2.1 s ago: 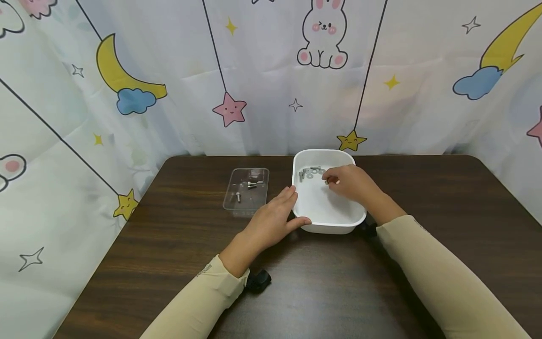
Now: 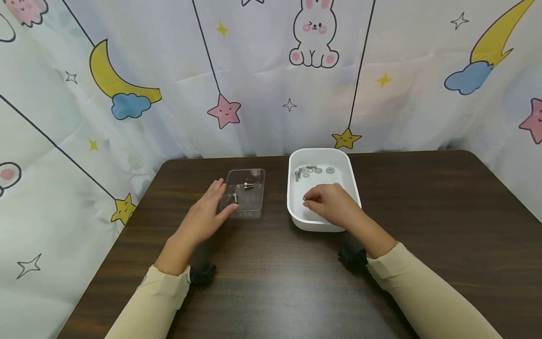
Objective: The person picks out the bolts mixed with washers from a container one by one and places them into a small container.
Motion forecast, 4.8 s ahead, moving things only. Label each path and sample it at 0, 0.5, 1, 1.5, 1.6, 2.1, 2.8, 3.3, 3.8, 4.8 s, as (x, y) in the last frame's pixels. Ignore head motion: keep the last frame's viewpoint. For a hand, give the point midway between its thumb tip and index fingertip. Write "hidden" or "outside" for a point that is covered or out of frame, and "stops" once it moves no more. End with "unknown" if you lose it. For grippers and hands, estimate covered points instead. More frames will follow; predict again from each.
silver bolt: (305, 199) (300, 195) (257, 198) hidden hidden hidden hidden (247, 191) stops
right hand: (306, 203) (301, 198) (258, 201) (242, 205) (241, 205) (239, 205) (241, 208) (241, 207) (272, 198) (323, 183)

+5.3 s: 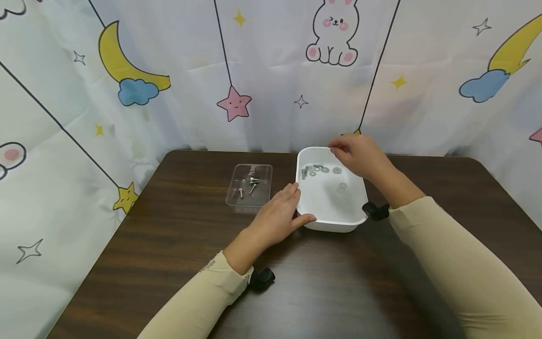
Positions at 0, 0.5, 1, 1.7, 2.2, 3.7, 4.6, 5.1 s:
silver bolt: (303, 174) (303, 174) hidden hidden (316, 167) (312, 191) (309, 188) (269, 179)
left hand: (309, 204) (309, 204) (309, 204) (309, 204) (309, 204) (287, 197) (237, 194) (237, 195)
right hand: (332, 150) (314, 169) (305, 174) (307, 176) (317, 172) (311, 195) (309, 191) (270, 183)

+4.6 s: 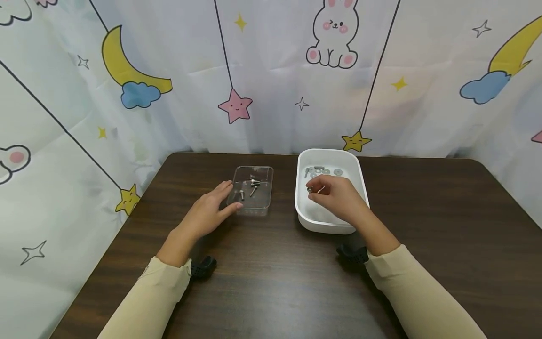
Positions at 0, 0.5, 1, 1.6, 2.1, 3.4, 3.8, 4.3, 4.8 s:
silver bolt: (310, 189) (270, 181) hidden hidden hidden (246, 195) stops
right hand: (309, 193) (271, 185) (243, 199) (244, 203) (246, 205) (333, 186) (339, 187) (339, 187) (331, 160)

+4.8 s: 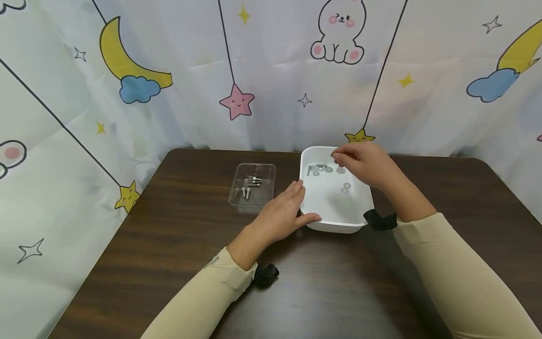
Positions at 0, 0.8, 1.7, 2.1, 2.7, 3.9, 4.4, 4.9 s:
silver bolt: (309, 170) hidden hidden hidden (331, 175) (314, 188) (313, 185) (277, 181)
right hand: (335, 158) (310, 168) (313, 174) (318, 162) (336, 172) (316, 191) (315, 187) (278, 185)

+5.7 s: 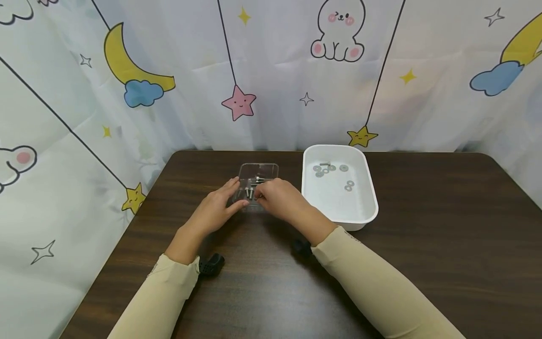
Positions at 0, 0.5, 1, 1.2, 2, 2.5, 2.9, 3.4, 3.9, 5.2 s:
right hand: (257, 200) (259, 204) (260, 207) (261, 207) (260, 206) (288, 189) (320, 181) (341, 176) (338, 147) (326, 177)

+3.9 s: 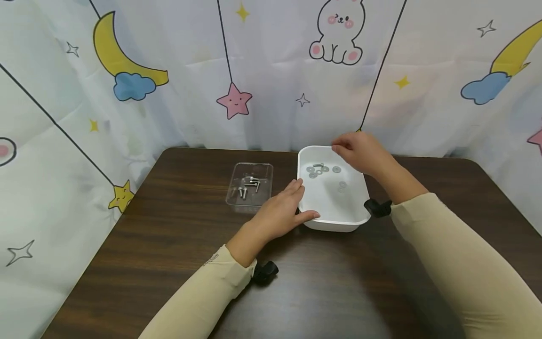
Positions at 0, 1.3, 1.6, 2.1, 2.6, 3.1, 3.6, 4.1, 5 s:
silver bolt: (318, 165) hidden hidden hidden (331, 176) (327, 187) (324, 189) stops
right hand: (334, 149) (321, 179) (318, 179) (325, 173) (334, 183) (331, 189) (328, 191) stops

